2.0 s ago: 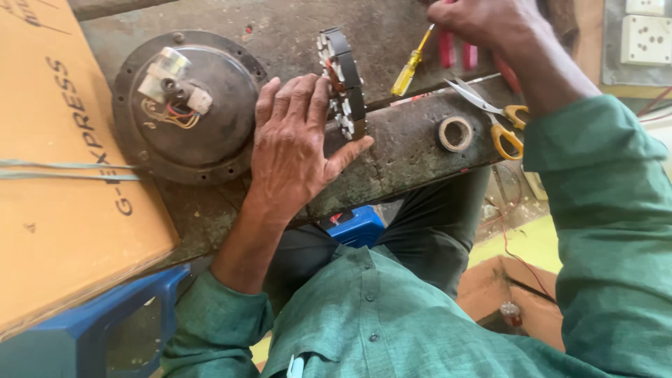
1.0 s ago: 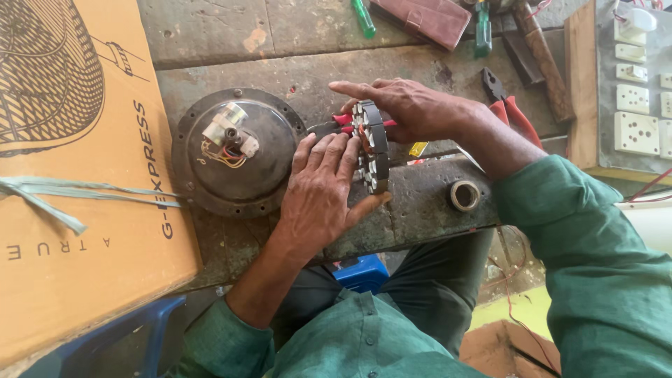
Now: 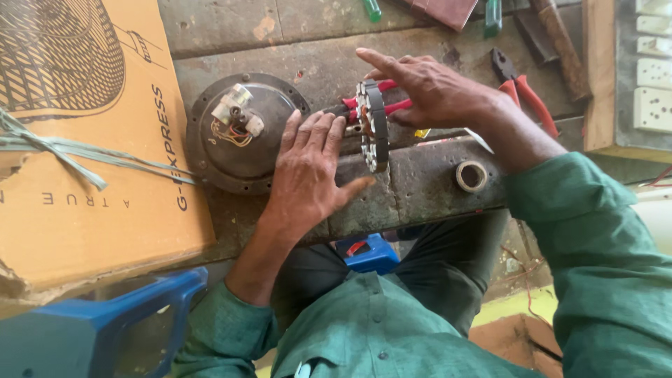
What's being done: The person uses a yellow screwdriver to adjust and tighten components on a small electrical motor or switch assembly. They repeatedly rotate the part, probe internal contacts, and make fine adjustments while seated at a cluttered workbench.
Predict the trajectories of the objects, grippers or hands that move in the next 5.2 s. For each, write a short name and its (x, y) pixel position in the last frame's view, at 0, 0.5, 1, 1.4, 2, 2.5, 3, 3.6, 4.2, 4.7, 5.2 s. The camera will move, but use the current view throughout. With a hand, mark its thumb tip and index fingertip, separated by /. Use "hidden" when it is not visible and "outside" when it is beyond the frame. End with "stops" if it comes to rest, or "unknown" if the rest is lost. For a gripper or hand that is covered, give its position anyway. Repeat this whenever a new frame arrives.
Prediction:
black motor stator with metal shaft: (372, 125) (374, 132) (374, 132) (374, 132) (374, 132) (374, 132) (374, 132) (374, 132) (372, 132) (367, 131) (358, 129)
left hand: (371, 184)/(339, 113) (365, 185)/(338, 137) (383, 202)/(379, 171) (396, 213)/(421, 176) (445, 232)/(449, 208) (367, 179)/(375, 172) (356, 166)/(365, 161) (352, 153)/(358, 146) (363, 148)/(364, 139) (360, 146)/(360, 140) (351, 148)/(347, 143)
right hand: (393, 116)/(360, 47) (451, 174)/(456, 124) (401, 187)/(429, 121) (450, 229)/(439, 209) (498, 183)/(486, 183) (422, 153)/(420, 149) (417, 151)/(418, 145) (419, 143)/(415, 140) (465, 142)/(464, 141) (470, 151)/(472, 149) (478, 161)/(484, 148)

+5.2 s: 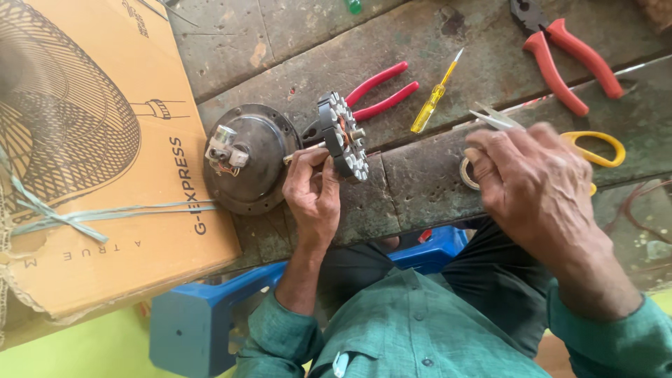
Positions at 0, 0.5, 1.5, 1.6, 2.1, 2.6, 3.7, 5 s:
left hand: (334, 159)/(333, 153) (330, 167)/(330, 155) (331, 175)/(335, 167) (331, 176)/(335, 169) (332, 176)/(334, 169) (332, 176)/(332, 164) (335, 172)/(334, 158) (330, 164)/(328, 154)
right hand: (472, 152)/(475, 136) (381, 157)/(376, 144) (366, 163)/(364, 154) (367, 163)/(363, 153) (369, 163)/(363, 153) (370, 160)/(361, 148) (380, 155)/(368, 143) (373, 148)/(369, 145)

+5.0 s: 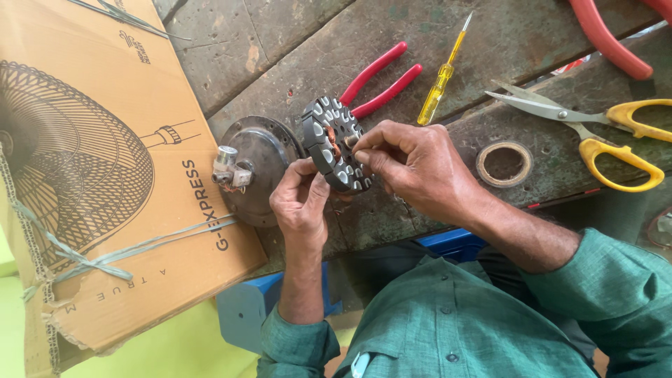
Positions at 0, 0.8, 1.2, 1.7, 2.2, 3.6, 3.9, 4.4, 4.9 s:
left hand: (325, 174)/(322, 162) (316, 170)/(318, 160) (320, 169)/(321, 160) (337, 188)/(305, 151) (342, 184)/(312, 149) (334, 189)/(313, 135) (322, 176)/(300, 150) (334, 174)/(331, 159) (335, 173)/(331, 157)

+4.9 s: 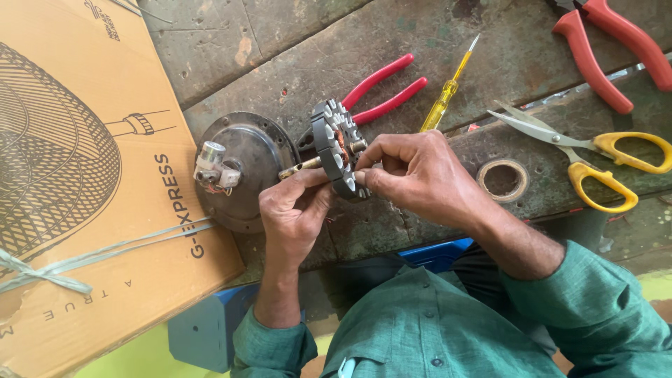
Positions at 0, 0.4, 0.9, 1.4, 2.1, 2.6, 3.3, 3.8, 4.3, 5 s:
black motor stator with metal shaft: (340, 149) (339, 145) (341, 143) (340, 150) (348, 140) (344, 144) (356, 127) (362, 116) (341, 147) (341, 147)
left hand: (339, 182)/(336, 166) (337, 180)/(337, 167) (340, 180)/(335, 164) (331, 192)/(302, 153) (382, 193)/(311, 106) (359, 203)/(297, 88) (349, 71)/(360, 61) (343, 69)/(355, 45) (310, 133)/(281, 83) (426, 238)/(421, 224)
right hand: (365, 177)/(365, 173) (365, 175)/(366, 174) (370, 171)/(364, 162) (381, 166)/(372, 161) (382, 166)/(379, 160) (388, 165)/(385, 157) (380, 171)/(378, 151) (423, 172)/(417, 156) (463, 223)/(454, 203) (446, 221)/(435, 216)

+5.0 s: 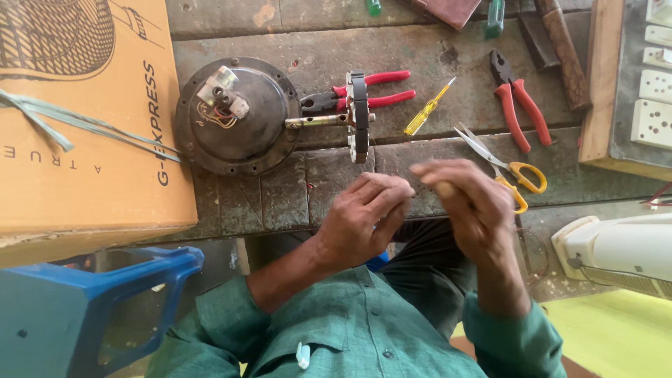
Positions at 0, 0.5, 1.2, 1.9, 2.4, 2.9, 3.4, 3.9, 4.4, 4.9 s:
left hand: (408, 207)/(410, 192) (352, 168)/(354, 160) (339, 148)/(341, 143) (344, 140)/(342, 133) (347, 136)/(346, 130) (344, 137)/(342, 129) (343, 137)/(343, 126) (350, 136)/(348, 125) stops
right hand: (439, 184)/(430, 181) (397, 147)/(393, 145) (397, 130)/(392, 128) (400, 131)/(394, 128) (411, 129)/(398, 128) (409, 133)/(398, 131) (417, 133)/(415, 133) (452, 153)/(453, 151) (420, 164)/(430, 111) (390, 131)/(384, 126)

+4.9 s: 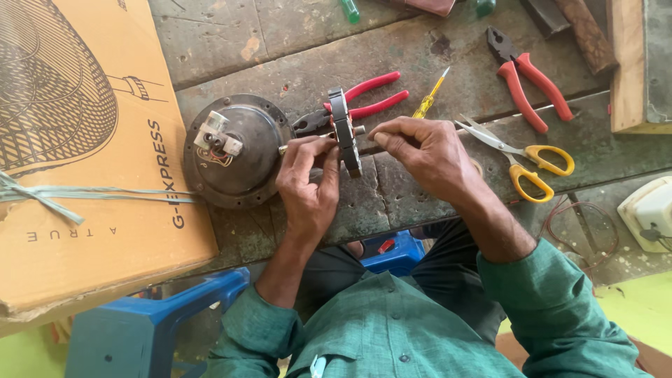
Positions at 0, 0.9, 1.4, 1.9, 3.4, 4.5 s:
left hand: (336, 150)/(331, 139) (368, 157)/(355, 109) (364, 156)/(353, 111) (354, 143)/(347, 108) (373, 151)/(358, 118) (346, 184)/(344, 178)
right hand: (381, 139)/(376, 133) (395, 124)/(393, 117) (408, 128)/(409, 121) (406, 141)/(408, 134) (441, 158)/(440, 150) (377, 158)/(376, 150)

